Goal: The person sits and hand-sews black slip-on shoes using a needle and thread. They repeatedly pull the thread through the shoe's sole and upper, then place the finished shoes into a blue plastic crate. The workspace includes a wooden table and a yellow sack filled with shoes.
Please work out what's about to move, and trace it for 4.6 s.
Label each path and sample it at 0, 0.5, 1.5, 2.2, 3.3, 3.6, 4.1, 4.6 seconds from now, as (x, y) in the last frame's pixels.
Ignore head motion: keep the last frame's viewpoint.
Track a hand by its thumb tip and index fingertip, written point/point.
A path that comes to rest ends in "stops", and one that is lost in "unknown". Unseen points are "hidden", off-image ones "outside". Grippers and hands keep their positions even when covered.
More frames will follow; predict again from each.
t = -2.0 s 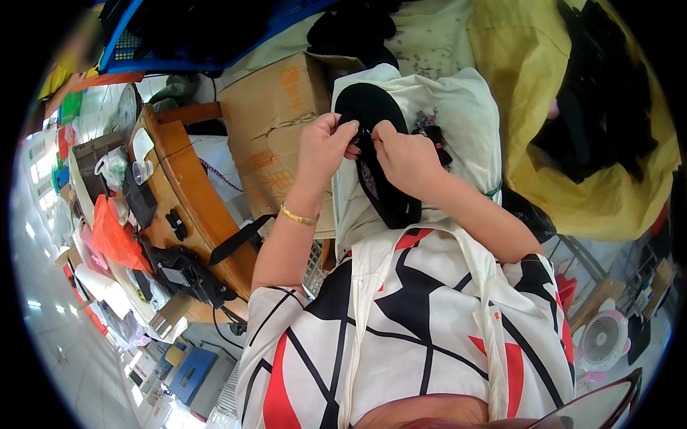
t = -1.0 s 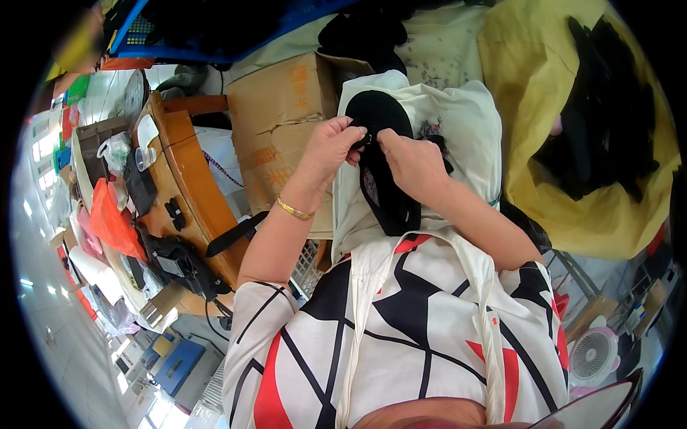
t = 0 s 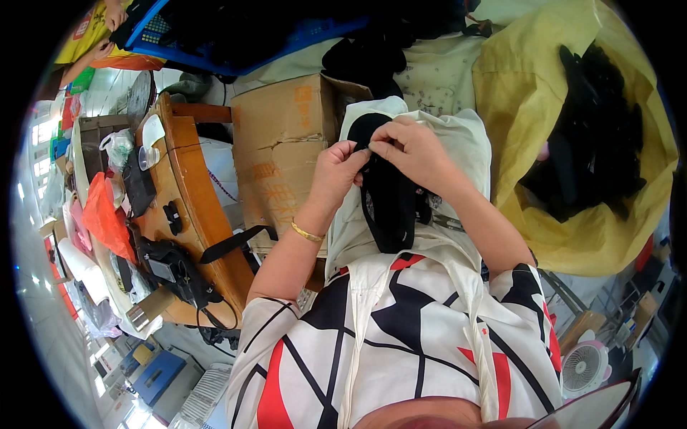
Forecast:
black slip-on shoe: (386, 184) (384, 182) (382, 181) (383, 195) (396, 224) (406, 224) (416, 215) (406, 224)
needle with black thread: (368, 148) (456, 138) (410, 158) (378, 124) (436, 171) (451, 185) (507, 223) (422, 189)
left hand: (368, 151)/(366, 157) (368, 149)/(360, 161) (351, 165)/(358, 154) (367, 164)/(367, 140) (416, 185)/(424, 175) (429, 188)/(415, 196) (416, 195)/(411, 198) (412, 194)/(410, 198)
right hand: (379, 146)/(380, 142) (465, 123)/(463, 131) (412, 161)/(419, 159) (391, 120)/(383, 137) (438, 188)/(438, 189) (455, 192)/(458, 189) (512, 222)/(513, 218) (434, 194)/(434, 192)

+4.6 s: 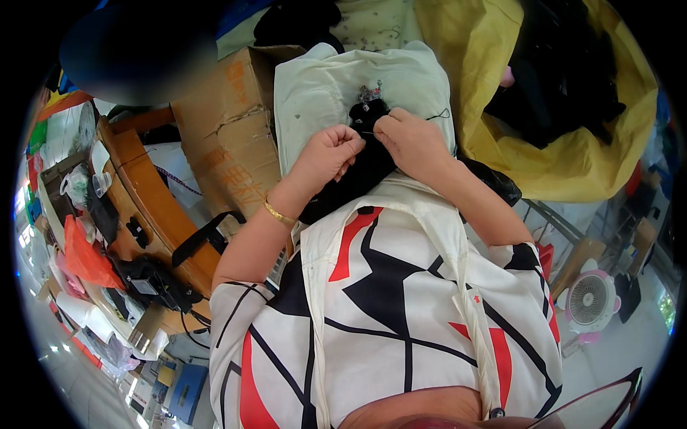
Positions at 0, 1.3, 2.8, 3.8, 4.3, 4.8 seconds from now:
black slip-on shoe: (360, 174) (367, 164) (365, 171) (376, 159) (376, 157) (366, 155)
needle with black thread: (369, 133) (546, 130) (373, 146) (505, 99) (572, 110) (627, 81)
left hand: (359, 141)/(358, 145) (371, 141)/(367, 129) (361, 142)/(360, 148) (369, 147)/(365, 144) (366, 144)/(364, 146) (372, 137)/(365, 139)
right hand: (384, 135)/(383, 133) (564, 126)/(561, 128) (387, 149)/(387, 143) (528, 91)/(523, 93) (577, 113)/(575, 114) (635, 97)/(629, 94)

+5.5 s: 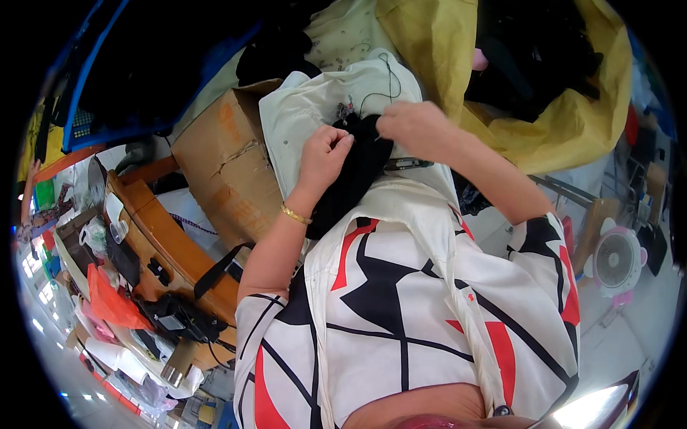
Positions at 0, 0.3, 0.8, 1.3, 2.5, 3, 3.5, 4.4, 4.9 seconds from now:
black slip-on shoe: (356, 169) (356, 170) (356, 174) (352, 179) (362, 170) (359, 145) (321, 149) hidden hidden
needle with black thread: (379, 133) (381, 138) (381, 138) (381, 138) (382, 135) (456, 78) (419, 85) (337, 109) (307, 34)
green-handled thread snips: (408, 164) (408, 164) (407, 168) (365, 146) (403, 171) (403, 171) hidden hidden hidden
left hand: (350, 140)/(346, 142) (346, 139)/(346, 141) (348, 139)/(349, 141) (351, 139)/(350, 144) (353, 163)/(350, 168) (356, 165)/(350, 155) (354, 145)/(335, 157) (345, 125)/(350, 88) (178, 87)/(185, 90)
right hand: (397, 133)/(391, 130) (402, 142)/(405, 131) (413, 175)/(419, 166) (369, 155)/(385, 149) (398, 155)/(390, 147) (456, 84)/(448, 79) (372, 141)/(374, 138) (332, 118)/(336, 131) outside/(411, 5)

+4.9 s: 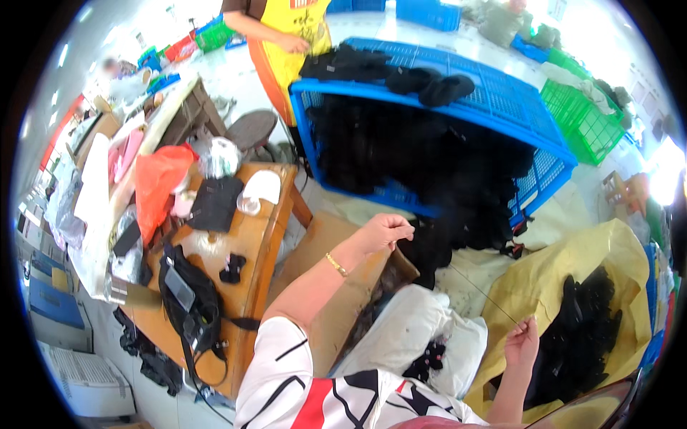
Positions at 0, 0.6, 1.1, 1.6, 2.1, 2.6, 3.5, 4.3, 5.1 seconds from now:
needle with black thread: (483, 295) (509, 312) hidden hidden hidden hidden hidden hidden hidden
pair of black slip-on shoes: (356, 62) (356, 62) (356, 62) (356, 62) (368, 65) (371, 68) (372, 80) (356, 202) (332, 272)
left hand: (412, 232)/(411, 238) (382, 146)/(381, 156) (343, 102)/(343, 102) (333, 77)/(312, 72) (351, 83)/(330, 71) (373, 91)/(365, 82) (379, 64)/(367, 61) (374, 237)/(355, 238) (328, 263)/(331, 255)
right hand: (534, 317)/(529, 320) (530, 311)/(526, 312) (476, 312)/(473, 318) (463, 314)/(463, 318) (454, 314)/(456, 316) (450, 315)/(453, 316) (445, 316)/(449, 316) (450, 319)/(452, 320) (451, 323)/(453, 322)

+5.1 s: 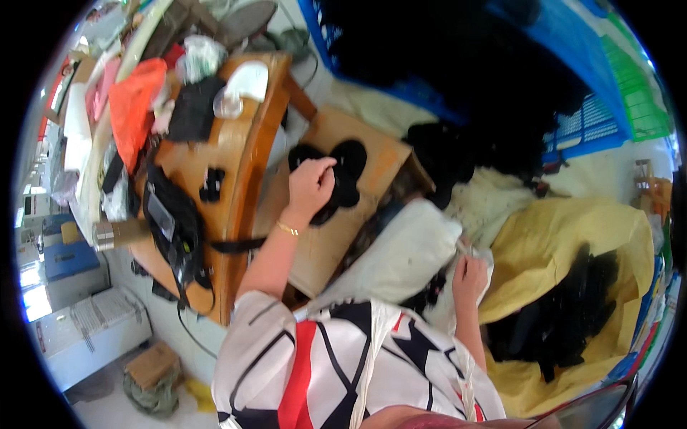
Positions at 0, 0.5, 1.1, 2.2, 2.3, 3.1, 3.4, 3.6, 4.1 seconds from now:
black slip-on shoe: outside outside outside (484, 227) (481, 240) (464, 277) (462, 278) (448, 285) (431, 303)
left hand: (329, 169)/(332, 161) outside outside (481, 226)/(494, 214) (472, 243)/(488, 226) (458, 279)/(458, 270) (463, 286)/(459, 277) (453, 282)/(451, 277) (431, 318)/(434, 313)
right hand: (462, 259)/(465, 258) (461, 258)/(464, 258) (455, 254)/(458, 253) (472, 252)/(497, 231) (480, 255)/(484, 239) (468, 284)/(460, 270) (460, 289)/(454, 277) (460, 297)/(458, 281) (436, 326)/(446, 302)

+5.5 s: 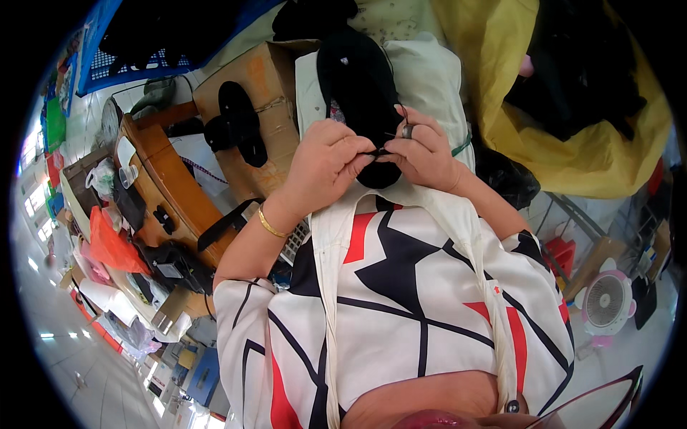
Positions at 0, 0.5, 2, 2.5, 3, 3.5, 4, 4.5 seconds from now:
black slip-on shoe: (363, 105) (367, 117) (375, 126) (374, 124) (373, 124) (371, 123) (373, 118) (367, 75)
left hand: (365, 159)/(368, 149) (381, 170)/(379, 162) (381, 174)/(381, 165) (383, 174)/(382, 166) (382, 172)/(382, 167) (383, 171)/(380, 166) (388, 149)/(385, 144) (411, 88)/(407, 78)
right hand: (383, 152)/(387, 144) (396, 168)/(399, 162) (405, 154)/(396, 156) (407, 158)/(398, 161) (401, 163)/(393, 165) (399, 166)/(392, 156) (404, 153)/(397, 123) (422, 81)/(417, 76)

